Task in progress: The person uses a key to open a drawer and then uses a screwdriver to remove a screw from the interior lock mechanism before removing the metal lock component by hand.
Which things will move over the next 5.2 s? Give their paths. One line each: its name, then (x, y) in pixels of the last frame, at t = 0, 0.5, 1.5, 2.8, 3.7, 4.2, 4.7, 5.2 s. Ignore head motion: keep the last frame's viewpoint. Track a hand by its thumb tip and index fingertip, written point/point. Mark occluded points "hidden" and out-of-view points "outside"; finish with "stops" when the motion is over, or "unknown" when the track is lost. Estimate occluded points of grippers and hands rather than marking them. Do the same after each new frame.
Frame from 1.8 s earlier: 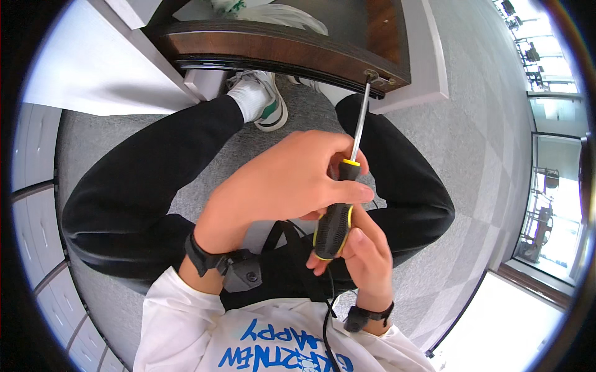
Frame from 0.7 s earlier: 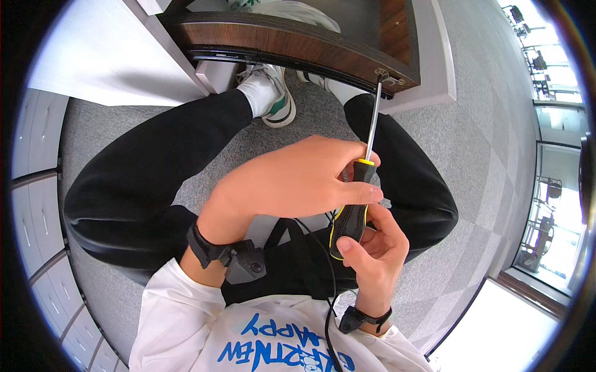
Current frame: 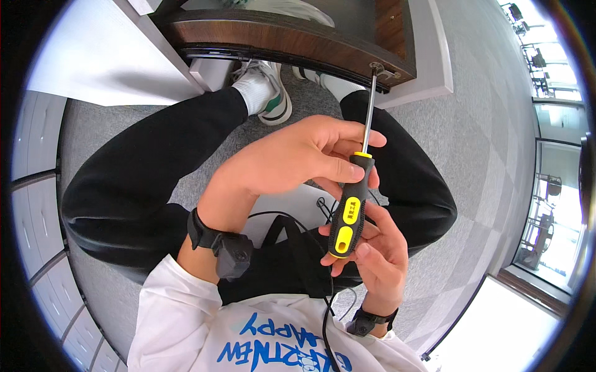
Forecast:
left hand: (363, 172)/(385, 143) (362, 192)/(353, 162) (367, 196)/(390, 150) (369, 194)/(388, 154) (363, 188)/(385, 167) (366, 180)/(388, 155) (368, 171)/(394, 145) (378, 192)/(374, 161)
right hand: (363, 240)/(353, 202) (343, 240)/(365, 194) (367, 234)/(335, 203) (362, 242)/(351, 205) (342, 246)/(346, 217) (340, 243)/(349, 212) (374, 245)/(358, 209) (329, 240)/(367, 201)

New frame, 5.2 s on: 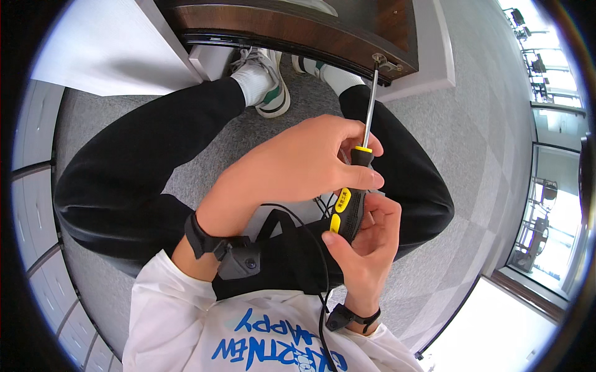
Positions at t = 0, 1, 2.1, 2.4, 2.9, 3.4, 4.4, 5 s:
black and yellow screwdriver: (360, 158) (362, 163) (364, 162) (364, 162) (364, 162) (362, 164) (345, 181) (309, 199)
small metal screw: (377, 62) (374, 64) (375, 64) (376, 62) (376, 63) (374, 65) (362, 74) outside
left hand: (375, 185)/(371, 154) (368, 164)/(388, 134) (369, 167)/(387, 132) (368, 178)/(374, 134) (376, 183)/(380, 135) (366, 167)/(386, 137) (362, 76)/(362, 90) unknown
right hand: (324, 233)/(363, 195) (352, 239)/(343, 204) (361, 242)/(332, 203) (327, 248)/(351, 205) (364, 240)/(345, 199) (350, 240)/(343, 199) (310, 249)/(328, 213) (299, 264)/(304, 229)

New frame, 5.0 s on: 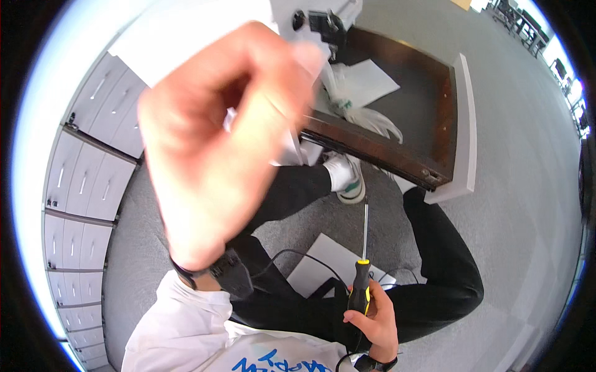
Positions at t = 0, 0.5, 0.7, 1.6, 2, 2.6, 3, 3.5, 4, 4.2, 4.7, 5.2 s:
black and yellow screwdriver: (362, 268) (353, 262) (352, 261) (414, 256) (410, 250) (410, 248) (412, 247) (411, 245) (416, 245) (409, 243) (416, 243) (417, 243)
small metal screw: (345, 81) outside hidden hidden hidden hidden hidden hidden hidden hidden hidden hidden
left hand: (289, 66)/(293, 92) outside outside (414, 170)/(432, 154) (415, 174)/(428, 156) (412, 172)/(426, 155) (411, 171)/(425, 154) (414, 170)/(427, 154) (413, 167)/(426, 152) (411, 167)/(424, 150) (428, 224)/(414, 223) (432, 222)/(433, 218)
right hand: (341, 313)/(352, 290) (337, 304)/(344, 285) (337, 303)/(343, 288) (392, 296)/(394, 282) (393, 290)/(392, 275) (393, 288)/(394, 271) (399, 287)/(397, 270) (399, 281)/(389, 262) (427, 279)/(388, 259) (388, 278)/(399, 255) (415, 286)/(411, 259) (371, 292)/(426, 263)

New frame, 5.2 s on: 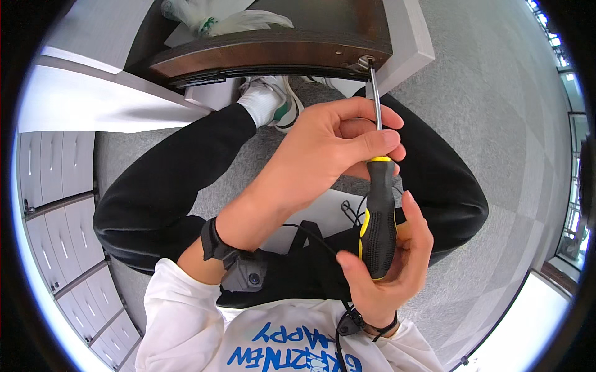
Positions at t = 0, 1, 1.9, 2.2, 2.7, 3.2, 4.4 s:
black and yellow screwdriver: (380, 170) (381, 169) (375, 171) (381, 173) (371, 174) (372, 172) (366, 174)
small metal screw: (370, 61) (370, 62) (363, 60) (364, 61) (365, 62) (363, 62) (356, 61)
left hand: (394, 135)/(398, 126) (391, 179)/(395, 146) (390, 202)/(385, 158) (393, 205)/(400, 150) (392, 200)/(387, 131) (389, 200)/(384, 137) (388, 190)/(392, 142)
right hand: (333, 254)/(403, 197) (353, 251)/(398, 211) (350, 245)/(363, 221) (355, 269)/(372, 219) (363, 303)/(391, 220) (342, 264)/(366, 244) (339, 258)/(361, 236)

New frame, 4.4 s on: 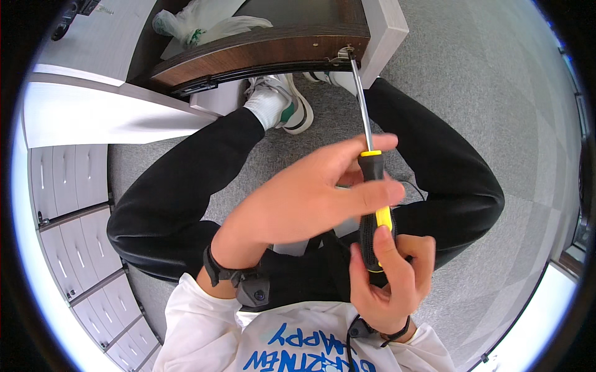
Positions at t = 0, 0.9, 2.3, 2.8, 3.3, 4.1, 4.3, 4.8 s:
black and yellow screwdriver: (372, 165) (371, 166) (362, 169) (365, 171) (365, 172) (366, 203) (367, 200) (371, 195)
left hand: (393, 178)/(395, 130) (392, 199)/(383, 138) (384, 191)/(382, 140) (372, 154)/(380, 141) (329, 73)/(335, 51) (330, 62)/(337, 51) (335, 63)/(342, 53) (337, 67)/(334, 55)
right hand: (351, 254)/(370, 229) (347, 262)/(357, 233) (324, 271)/(402, 205) (351, 248)/(350, 221) (349, 246)/(352, 222) (373, 256)/(387, 238) (376, 253)/(390, 234) (383, 246)/(398, 226)

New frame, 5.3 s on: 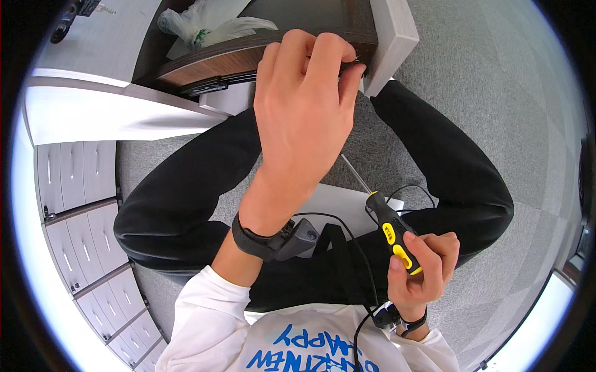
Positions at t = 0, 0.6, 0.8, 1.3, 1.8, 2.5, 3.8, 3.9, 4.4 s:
black and yellow screwdriver: (377, 203) (382, 205) (382, 205) (385, 200) (384, 200) (388, 198) (524, 208) (528, 203) hidden
metal lock bracket: (349, 64) (351, 62) (352, 61) (354, 59) (356, 57) hidden (315, 128) (307, 132) (307, 171)
left hand: (351, 66)/(342, 59) (349, 68)/(343, 70) (345, 58)/(342, 62) (341, 68)/(340, 70) (354, 63)/(345, 59) (354, 64)/(345, 62) (322, 137)/(304, 115) (319, 142)/(300, 120) (336, 182)/(320, 164)
right hand: (386, 254)/(403, 236) (389, 255)/(404, 240) (390, 254)/(405, 240) (400, 246)/(413, 229) (401, 245)/(415, 227) (403, 244)/(417, 227) (538, 243)/(540, 227) (541, 240)/(542, 224) (471, 214)/(474, 210)

